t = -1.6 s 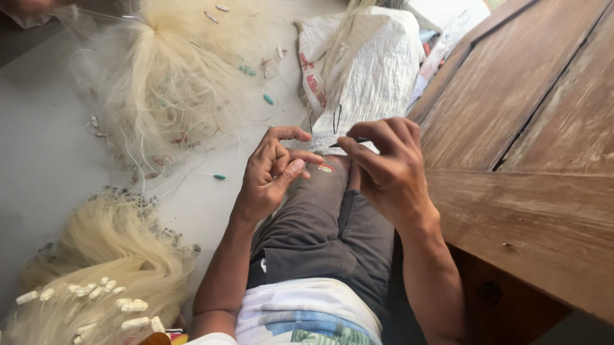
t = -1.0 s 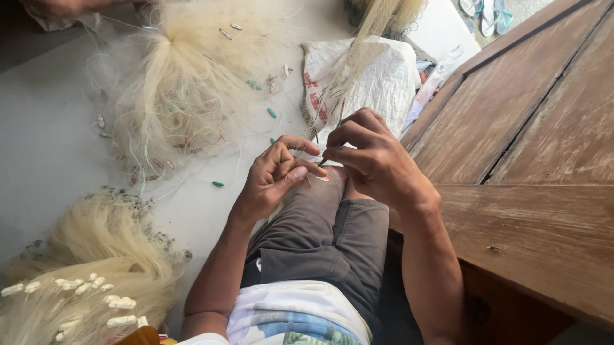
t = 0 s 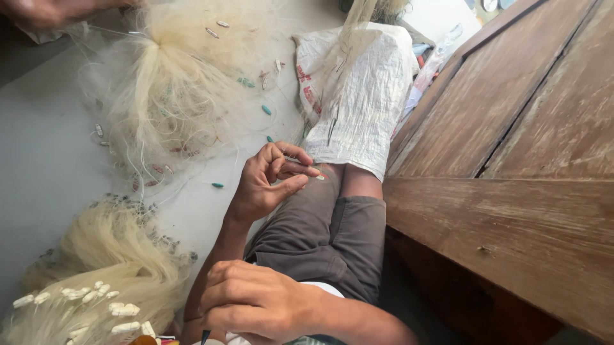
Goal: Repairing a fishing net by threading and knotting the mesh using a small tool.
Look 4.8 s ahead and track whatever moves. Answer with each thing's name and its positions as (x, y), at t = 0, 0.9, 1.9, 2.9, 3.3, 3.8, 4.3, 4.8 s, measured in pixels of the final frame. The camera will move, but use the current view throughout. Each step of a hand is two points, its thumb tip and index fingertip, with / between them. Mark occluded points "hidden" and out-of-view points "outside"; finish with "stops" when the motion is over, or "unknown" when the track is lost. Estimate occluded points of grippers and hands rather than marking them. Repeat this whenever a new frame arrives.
small black netting needle: (205, 335) (317, 166) (348, 182) (329, 204) (334, 222) (313, 249) (341, 230) (363, 182)
fine fishing net with dark loops: (326, 88) (315, 92) (311, 89) (298, 88) (293, 92) (288, 105) (287, 103) (283, 100)
left hand: (303, 178)/(272, 176) (299, 171)/(276, 181) (288, 161)/(272, 174) (283, 161)/(265, 176) (281, 169)/(258, 178) (279, 187)/(254, 196) (281, 178)/(252, 188) (275, 180)/(244, 185)
right hand: (219, 329)/(211, 322) (322, 167)/(316, 159) (341, 202)/(341, 192) (318, 197)/(314, 198) (323, 217)/(319, 221) (306, 245)/(299, 249) (332, 227)/(327, 226) (350, 187)/(346, 187)

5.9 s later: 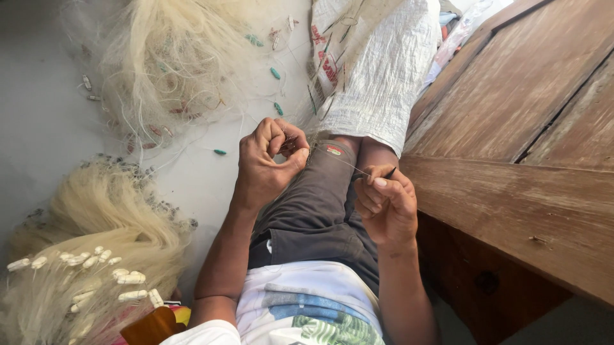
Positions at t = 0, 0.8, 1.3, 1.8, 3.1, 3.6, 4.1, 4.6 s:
small black netting needle: (390, 174) (401, 152) (377, 208) (322, 169) (317, 112) (326, 128) (329, 126) (337, 128)
fine fishing net with dark loops: (334, 65) (330, 59) (344, 59) (357, 62) (344, 52) (335, 47) (348, 49) (350, 51)
left hand: (307, 146)/(277, 156) (298, 136)/(273, 143) (325, 142)/(290, 149) (316, 131)/(287, 148) (287, 107)/(268, 126) (291, 104)/(273, 125) (296, 103)/(278, 123) (305, 107)/(286, 124)
right hand: (377, 185)/(372, 182) (393, 161)/(386, 160) (354, 213)/(351, 214) (311, 172)/(295, 158) (298, 122)/(300, 110) (328, 128)/(324, 120) (326, 121)/(327, 115) (336, 125)/(342, 111)

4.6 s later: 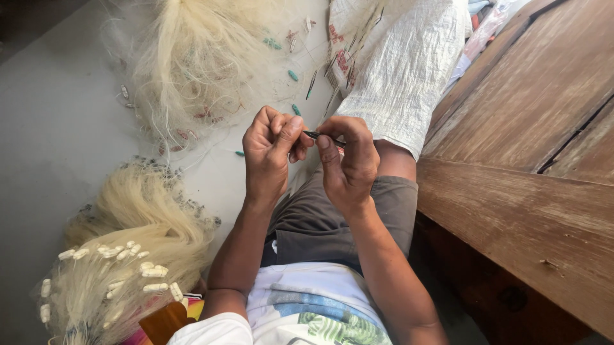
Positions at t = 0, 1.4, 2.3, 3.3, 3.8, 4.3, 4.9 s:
small black netting needle: (324, 138) (353, 146) (349, 228) (347, 150) (331, 160) (339, 152) (334, 173)
fine fishing net with dark loops: (340, 58) (342, 67) (340, 82) (340, 78) (327, 77) (312, 79) (338, 88)
left hand: (296, 116)/(279, 133) (307, 130)/(276, 136) (319, 159)/(286, 160) (286, 136)/(265, 156) (277, 129)/(260, 143) (266, 133)/(258, 151) (285, 148)/(278, 165)
right hand: (323, 134)/(327, 121) (358, 146)/(355, 145) (339, 225)/(334, 229) (331, 144)/(327, 147) (316, 151)/(313, 158) (341, 148)/(338, 141) (344, 175)/(333, 170)

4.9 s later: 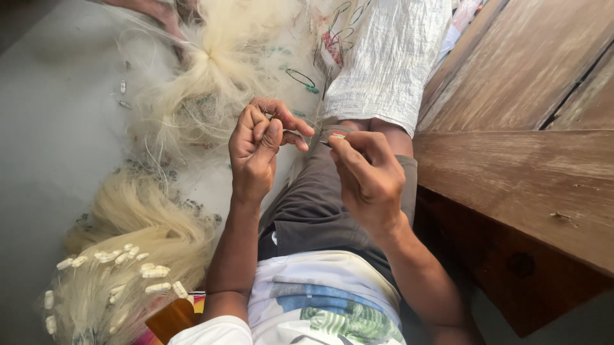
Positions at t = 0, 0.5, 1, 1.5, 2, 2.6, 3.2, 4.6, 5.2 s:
small black netting needle: (328, 144) (341, 142) (350, 148) (337, 119) (337, 121) (336, 123) (364, 105) (380, 85) (408, 87)
fine fishing net with dark loops: (324, 52) (348, 58) (350, 65) (343, 61) (336, 63) (335, 59) (344, 61) (342, 64) (340, 65)
left hand: (275, 122)/(269, 142) (303, 132)/(291, 154) (321, 140)/(300, 158) (315, 136)/(293, 151) (321, 134)/(286, 140) (317, 130)/(285, 139) (322, 130)/(293, 144) (318, 131)/(290, 147) (313, 126)/(282, 144)
right hand: (339, 145)/(327, 140) (347, 146)/(340, 134) (346, 147)/(362, 122) (324, 130)/(333, 110) (316, 54)/(308, 48) (352, 118)/(345, 121) (364, 115)/(352, 110) (360, 97)/(355, 106) (387, 92)/(385, 103)

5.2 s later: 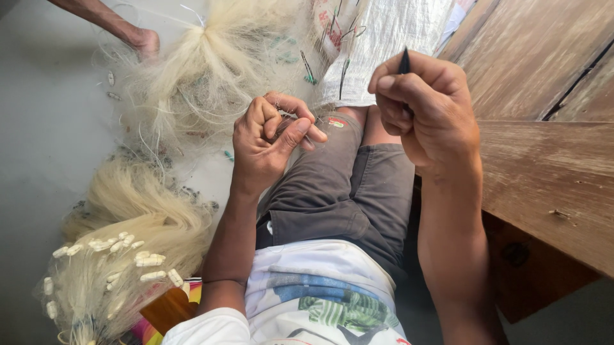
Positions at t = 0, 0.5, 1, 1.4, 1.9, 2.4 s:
small black netting needle: (405, 75) (421, 85) (395, 145) (382, 159) (338, 122) (328, 139)
fine fishing net with dark loops: (332, 50) (326, 54) (333, 51) (337, 36) (329, 28) (323, 32)
left hand: (304, 117)/(271, 136) (303, 120)/(267, 140) (321, 134)/(276, 132) (317, 127)/(282, 128) (297, 119)/(259, 122) (285, 125)/(252, 127)
right hand: (382, 81)/(380, 93) (396, 92)/(393, 103) (374, 153)/(367, 151) (364, 166)/(354, 164) (318, 123)/(316, 123) (310, 135)/(306, 140)

